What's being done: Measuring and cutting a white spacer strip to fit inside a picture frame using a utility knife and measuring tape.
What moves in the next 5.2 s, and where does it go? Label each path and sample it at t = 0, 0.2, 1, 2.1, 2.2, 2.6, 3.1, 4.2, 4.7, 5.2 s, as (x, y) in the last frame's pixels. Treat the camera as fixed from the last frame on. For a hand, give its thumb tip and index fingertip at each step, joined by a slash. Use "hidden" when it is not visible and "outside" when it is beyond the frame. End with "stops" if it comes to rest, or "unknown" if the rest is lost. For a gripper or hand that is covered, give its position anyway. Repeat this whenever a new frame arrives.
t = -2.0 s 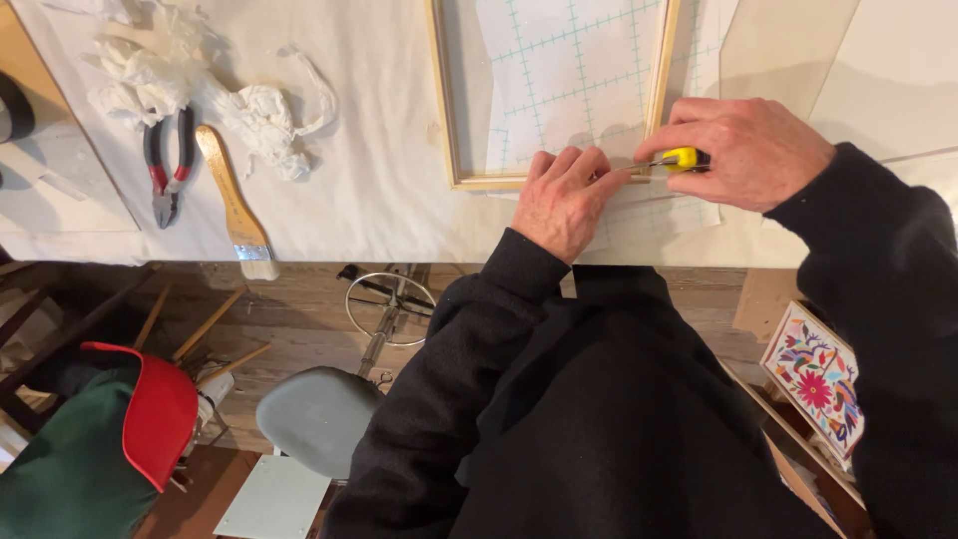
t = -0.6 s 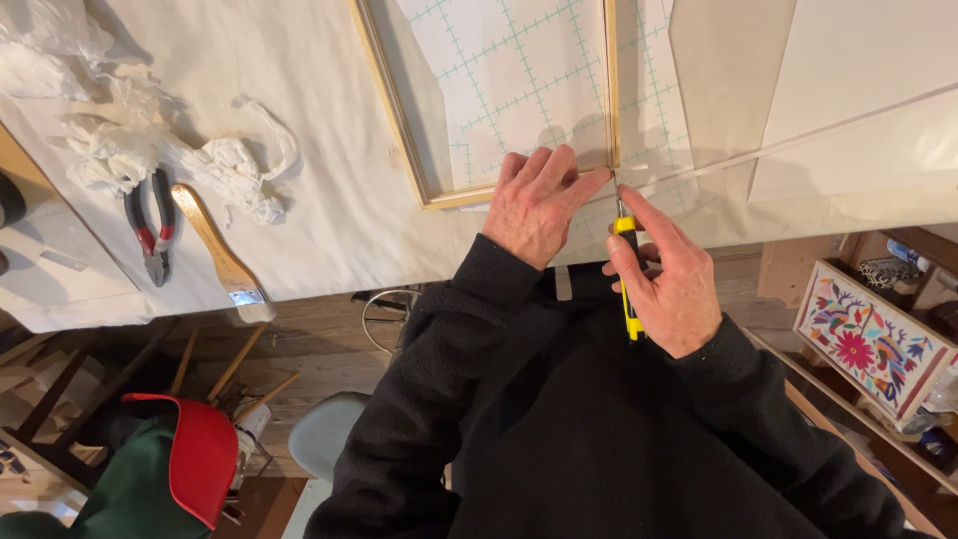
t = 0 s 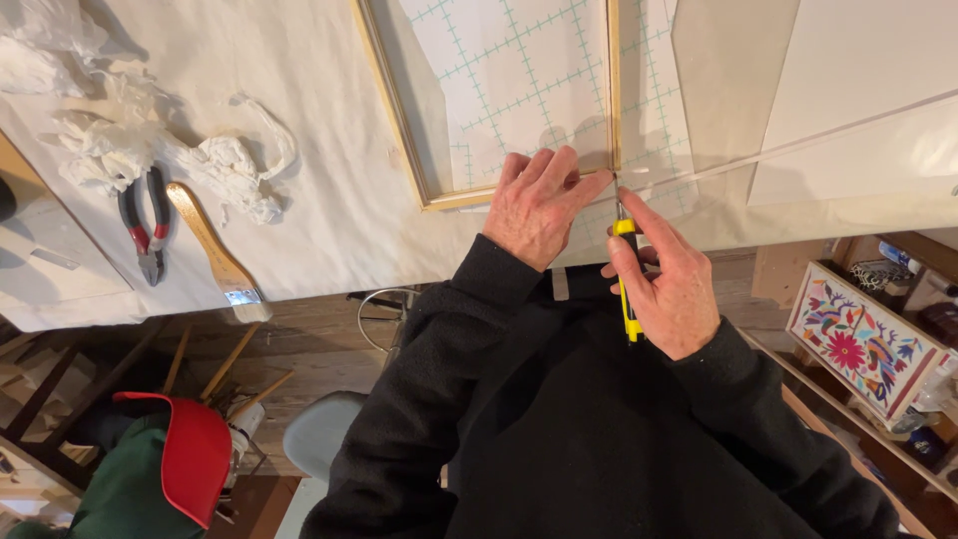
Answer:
yellow and black utility knife: (627, 260) (627, 261) (635, 264) (662, 311) (630, 311) (594, 290) (587, 285) stops
short white spacer strip: (491, 190) (491, 192) (492, 195) (524, 268) (517, 267) (509, 258) (507, 258) stops
left hand: (573, 195)/(604, 172) (573, 196)/(603, 174) (572, 195)/(598, 173) (552, 275)/(569, 250) (544, 269)/(560, 247) (537, 252)/(551, 237) (534, 254)/(550, 236) (537, 265)/(548, 242) stops
right hand: (611, 244)/(624, 190) (613, 244)/(624, 191) (629, 242)/(638, 191) (663, 307)/(670, 261) (634, 308)/(638, 264) (593, 292)/(589, 254) (588, 287)/(579, 251) stops

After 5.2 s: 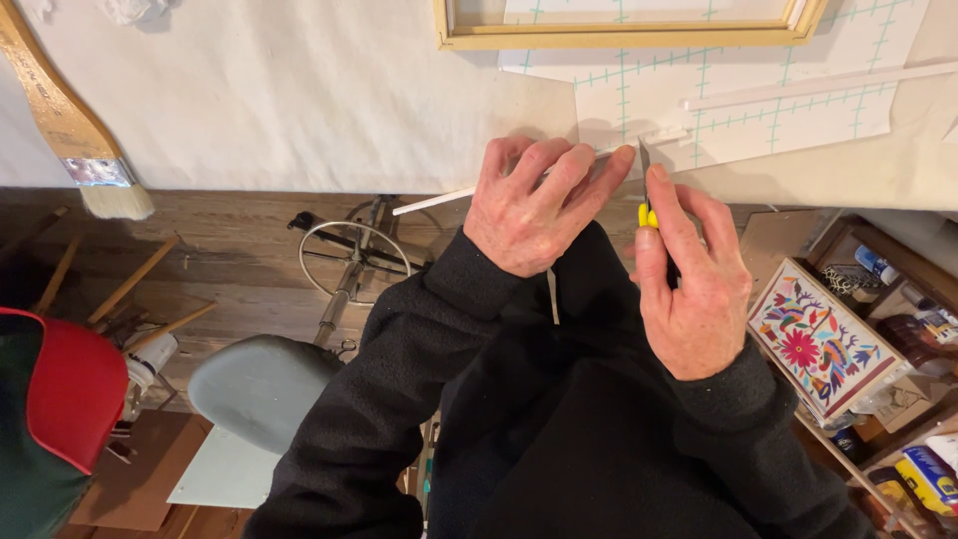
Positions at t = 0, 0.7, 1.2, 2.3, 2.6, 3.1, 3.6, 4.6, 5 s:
yellow and black utility knife: (650, 225) (650, 225) (647, 223) (650, 172) (649, 167) (648, 165) (648, 165) (781, 151) (740, 177)
short white spacer strip: (540, 172) (542, 171) (541, 168) (546, 179) (547, 176) (548, 176) (549, 177) (534, 195) (514, 288)
left hand: (589, 186)/(627, 140) (590, 185)/(627, 141) (590, 188)/(626, 143) (593, 185)/(637, 152) (594, 184)/(637, 152) (597, 184)/(637, 150) (597, 186)/(635, 151) (598, 191)/(610, 174) (577, 282)/(574, 276)
right hand: (647, 230)/(657, 169) (645, 229)/(656, 167) (641, 231)/(651, 171) (644, 231)/(656, 179) (643, 230)/(656, 178) (644, 227)/(656, 175) (643, 229)/(655, 176) (749, 151)/(793, 131) (700, 190)/(725, 162)

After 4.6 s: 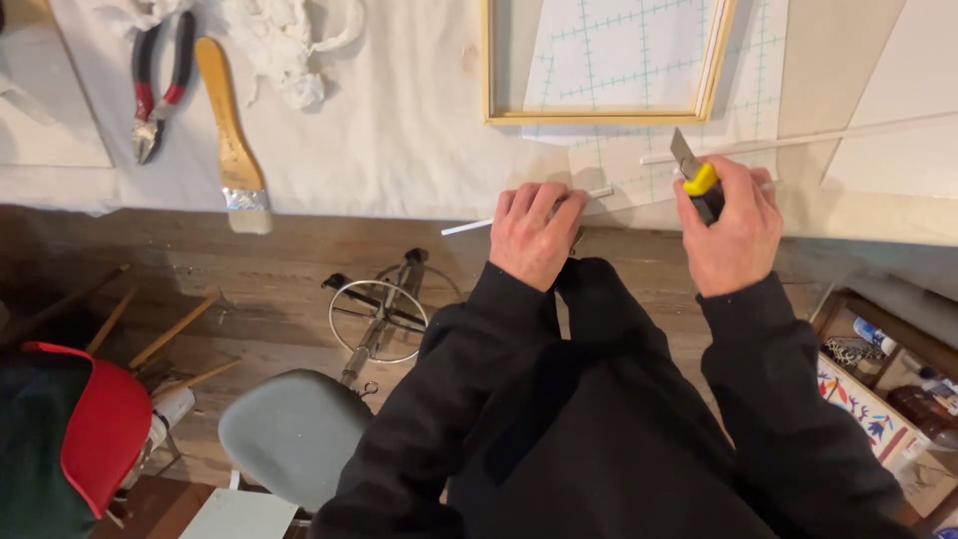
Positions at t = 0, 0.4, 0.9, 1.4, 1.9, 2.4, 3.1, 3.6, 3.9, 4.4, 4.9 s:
yellow and black utility knife: (702, 184) (680, 207) (522, 243) (581, 301) (464, 475) (288, 472) (301, 473) (311, 474) hidden hidden hidden
short white spacer strip: (527, 211) (510, 272) (509, 480) (517, 485) (394, 428) (315, 443) (332, 489) (331, 496) (326, 512) (328, 518) (322, 525)
left hand: (575, 211)/(581, 196) (556, 270)/(553, 261) (524, 454)/(515, 457) (519, 449)/(499, 447) (399, 434)/(382, 400) (316, 451)/(303, 415) (291, 440)/(280, 406) (289, 449)/(284, 408) (289, 458)/(277, 426) (290, 463)/(281, 432) (287, 473)/(278, 443)
right hand: (682, 185)/(707, 170) (653, 217)/(669, 195) (535, 258)/(525, 242) (572, 317)/(548, 288) (434, 456)/(391, 452) (330, 458)/(253, 477) (319, 438)/(227, 454) (306, 442)/(233, 454) (301, 468)/(218, 486) (317, 470)/(216, 487) (310, 475)/(223, 491)

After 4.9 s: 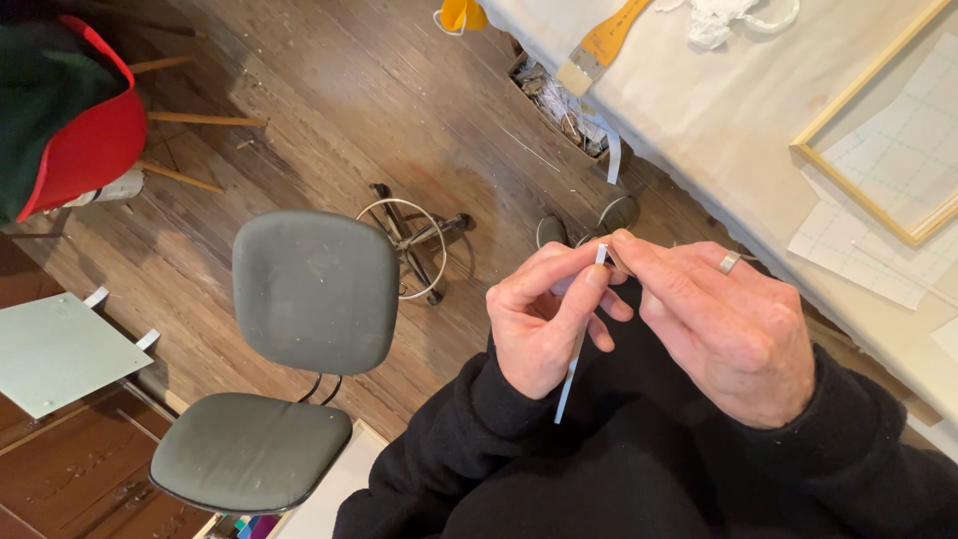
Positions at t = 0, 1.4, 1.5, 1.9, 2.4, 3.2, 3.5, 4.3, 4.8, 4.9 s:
yellow and black utility knife: hidden hidden hidden hidden hidden hidden (751, 292) (733, 322) (722, 337) (723, 336)
short white spacer strip: (579, 337) (589, 340) (590, 341) (595, 334) (600, 335) (600, 329) (640, 270) (610, 234) (599, 248) (595, 251)
left hand: (597, 273)/(614, 244) (604, 283)/(618, 255) (604, 284)/(620, 256) (613, 284)/(622, 253) (618, 283)/(631, 252) (620, 278)/(630, 243) (627, 281)/(637, 257) (632, 288)/(630, 264) (625, 296)/(613, 283) (618, 299)/(607, 287)
right hand: (649, 284)/(626, 234) (658, 300)/(634, 242) (663, 301)/(637, 246) (662, 301)/(638, 242) (669, 297)/(650, 240) (680, 299)/(662, 250) (676, 263)/(675, 231) (651, 282)/(661, 265) (642, 296)/(651, 284) (640, 296)/(650, 286)

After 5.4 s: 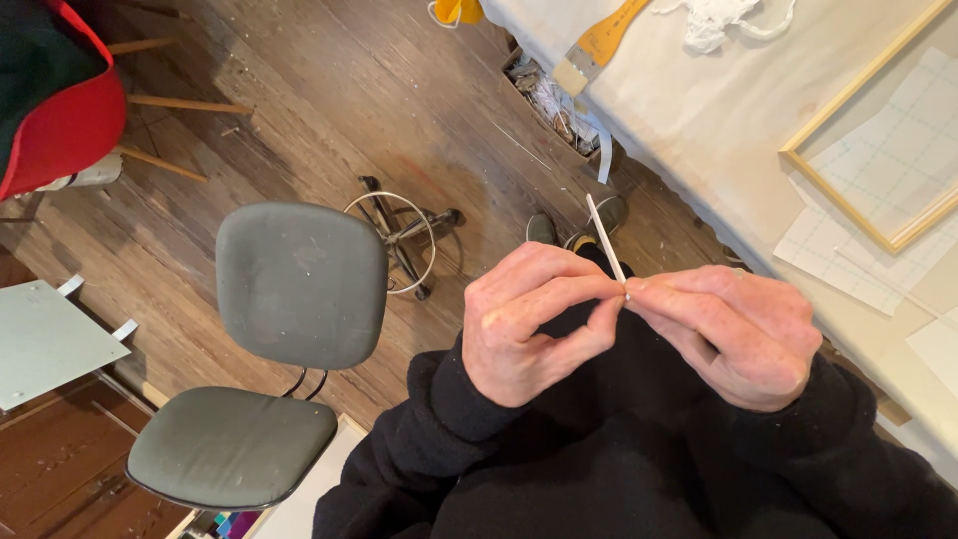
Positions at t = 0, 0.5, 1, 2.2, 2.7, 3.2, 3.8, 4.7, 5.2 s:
yellow and black utility knife: (733, 338) (747, 339) (760, 340) hidden hidden (780, 407) (772, 432) outside outside
short white spacer strip: (606, 243) (601, 253) (624, 269) hidden hidden (719, 351) (744, 268) (942, 232) outside
left hand: (615, 300)/(610, 283) (615, 306)/(602, 290) (550, 244)/(546, 237) unknown
right hand: (635, 301)/(646, 287) (633, 313)/(635, 298) (694, 306)/(711, 300) unknown

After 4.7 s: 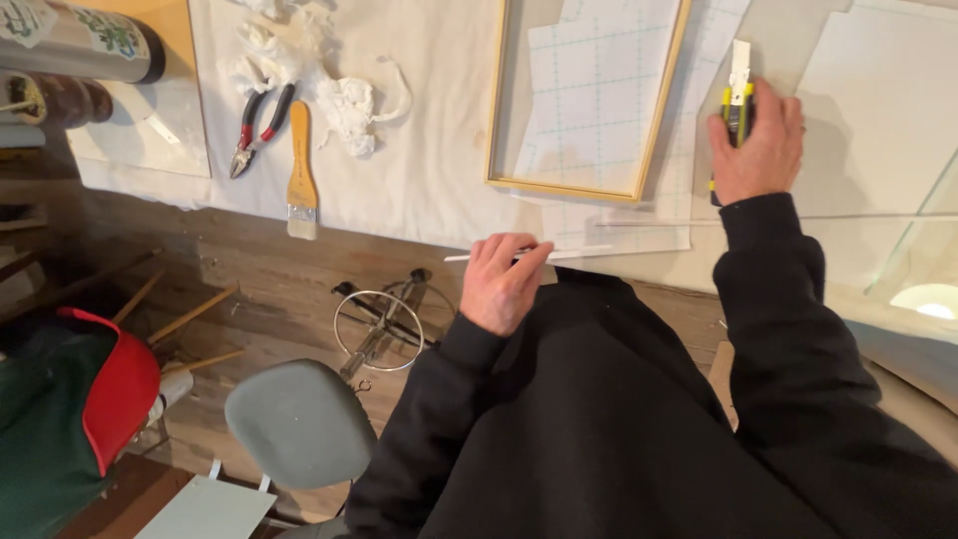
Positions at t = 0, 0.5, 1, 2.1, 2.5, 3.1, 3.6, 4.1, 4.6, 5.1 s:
yellow and black utility knife: (737, 117) (722, 131) stops
short white spacer strip: (512, 256) (565, 197) (554, 257) (510, 278) (520, 277) (518, 272) (533, 268) (538, 273) (573, 235) (564, 195)
left hand: (538, 265)/(548, 244) (575, 222)/(594, 198) (538, 265)/(545, 245) (516, 289)/(521, 273) (512, 288)/(519, 272) (519, 282)/(522, 270) (519, 273)/(519, 258) (524, 280)/(524, 267) (481, 259)/(474, 229) (487, 263)/(483, 237)
right hand: (719, 126)/(757, 82) (639, 222)/(638, 203) (605, 271)/(600, 255) (592, 289)/(595, 275) (590, 286)/(603, 268) (589, 286)/(599, 268) (592, 296)/(592, 251) (611, 279)/(606, 261) (649, 238)/(647, 227) (635, 207)/(632, 197)

